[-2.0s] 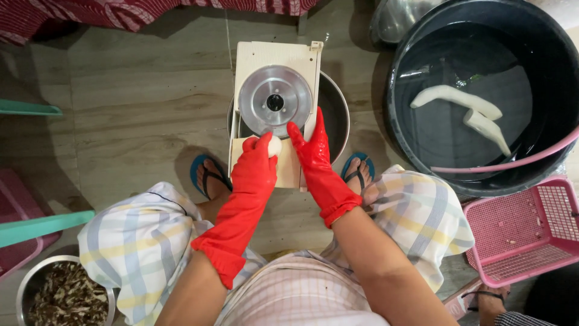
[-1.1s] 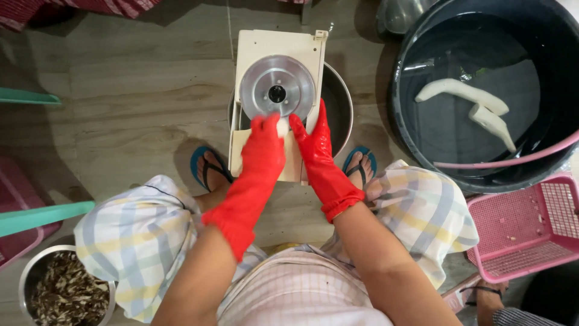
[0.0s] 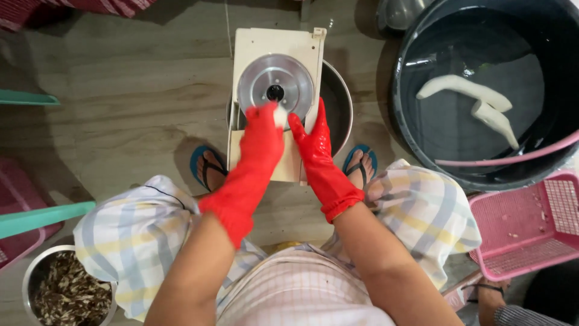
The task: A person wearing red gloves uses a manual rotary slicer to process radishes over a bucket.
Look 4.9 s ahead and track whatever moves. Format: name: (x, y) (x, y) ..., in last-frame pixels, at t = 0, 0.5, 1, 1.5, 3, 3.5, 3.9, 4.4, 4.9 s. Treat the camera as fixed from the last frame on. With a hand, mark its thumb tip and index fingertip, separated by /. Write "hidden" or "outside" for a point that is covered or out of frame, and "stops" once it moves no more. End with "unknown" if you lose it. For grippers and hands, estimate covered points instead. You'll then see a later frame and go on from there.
small white peeled radish piece: (280, 116) (279, 121) (280, 125) (276, 128) (276, 133) (274, 135) (272, 146) (281, 108) (274, 146)
left hand: (279, 129)/(274, 108) (280, 135)/(275, 113) (280, 138)/(274, 116) (278, 140)/(273, 119) (277, 144)/(273, 123) (276, 147)/(271, 126) (275, 158)/(270, 139) (281, 117)/(276, 90) (276, 156)/(265, 140)

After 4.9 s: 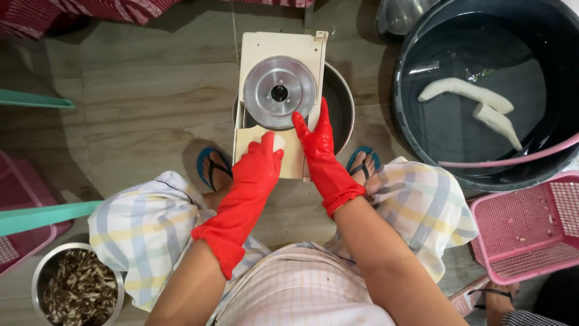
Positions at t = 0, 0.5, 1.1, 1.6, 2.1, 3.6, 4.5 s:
small white peeled radish piece: (278, 142) (287, 119) (288, 107) (287, 109) (287, 110) (282, 121) (276, 140)
left hand: (280, 152)/(269, 137) (287, 126)/(283, 107) (289, 114)/(280, 95) (288, 117)/(279, 95) (287, 117)/(279, 96) (285, 127)/(277, 106) (278, 146)/(272, 125)

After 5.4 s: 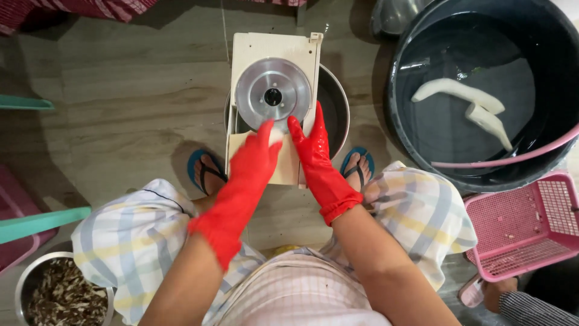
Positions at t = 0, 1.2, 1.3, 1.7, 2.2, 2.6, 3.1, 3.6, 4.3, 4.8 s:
small white peeled radish piece: (275, 136) (273, 132) (278, 113) (273, 132) (272, 135) (278, 114) (277, 135) (275, 147) hidden hidden
left hand: (280, 141)/(272, 121) (277, 136)/(267, 115) (282, 118)/(270, 98) (278, 137)/(267, 115) (276, 137)/(264, 118) (276, 104)/(260, 91) (277, 144)/(274, 123) (273, 154)/(271, 134) (270, 121)/(265, 102) (260, 119)/(256, 98)

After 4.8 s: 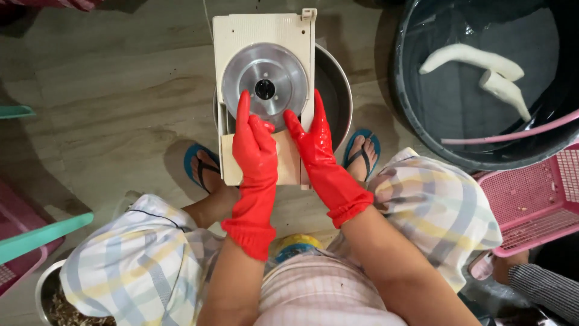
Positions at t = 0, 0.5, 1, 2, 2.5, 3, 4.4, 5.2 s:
left hand: (253, 120)/(246, 95) (259, 124)/(254, 98) (259, 125)/(254, 98) (261, 124)/(259, 98) (267, 113)/(266, 86) (264, 99)/(263, 72) (257, 119)/(254, 97) (257, 76)/(255, 52)
right hand: (285, 107)/(318, 89) (288, 107)/(319, 89) (299, 109)/(321, 91) (308, 125)/(324, 96) (301, 112)/(318, 91) (309, 114)/(323, 93) (304, 110)/(323, 91) (306, 116)/(325, 92)

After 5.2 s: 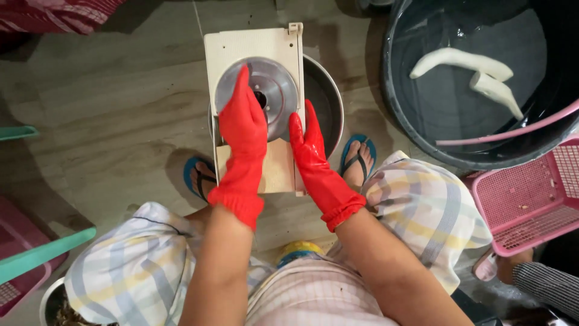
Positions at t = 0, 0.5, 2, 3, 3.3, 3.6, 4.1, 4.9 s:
left hand: (248, 92)/(245, 69) (256, 109)/(256, 87) (243, 136)/(241, 131) (268, 149)/(250, 123) (259, 112)/(251, 87) (263, 124)/(257, 98) (264, 118)/(253, 94) (267, 143)/(256, 118)
right hand: (298, 127)/(317, 103) (294, 118)/(314, 100) (297, 119)/(310, 106) (283, 118)/(308, 104) (284, 119)/(310, 103) (282, 118)/(307, 102) (271, 122)/(305, 102) (271, 119)/(305, 102)

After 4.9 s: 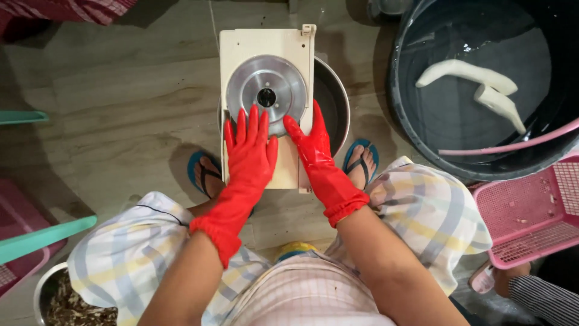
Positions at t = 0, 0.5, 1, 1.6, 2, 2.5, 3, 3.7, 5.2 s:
left hand: (275, 137)/(266, 112) (276, 126)/(264, 99) (278, 116)/(265, 90) (274, 103)/(258, 79) (273, 100)/(257, 76) (274, 99)/(258, 74) (273, 105)/(258, 82) (276, 128)/(263, 103) (292, 180)/(285, 155)
right hand: (281, 113)/(315, 100) (282, 112)/(316, 99) (276, 119)/(312, 101) (278, 120)/(313, 103) (279, 120)/(315, 102) (280, 120)/(315, 103) (282, 120)/(317, 102) (281, 119)/(317, 102) (304, 125)/(329, 109)

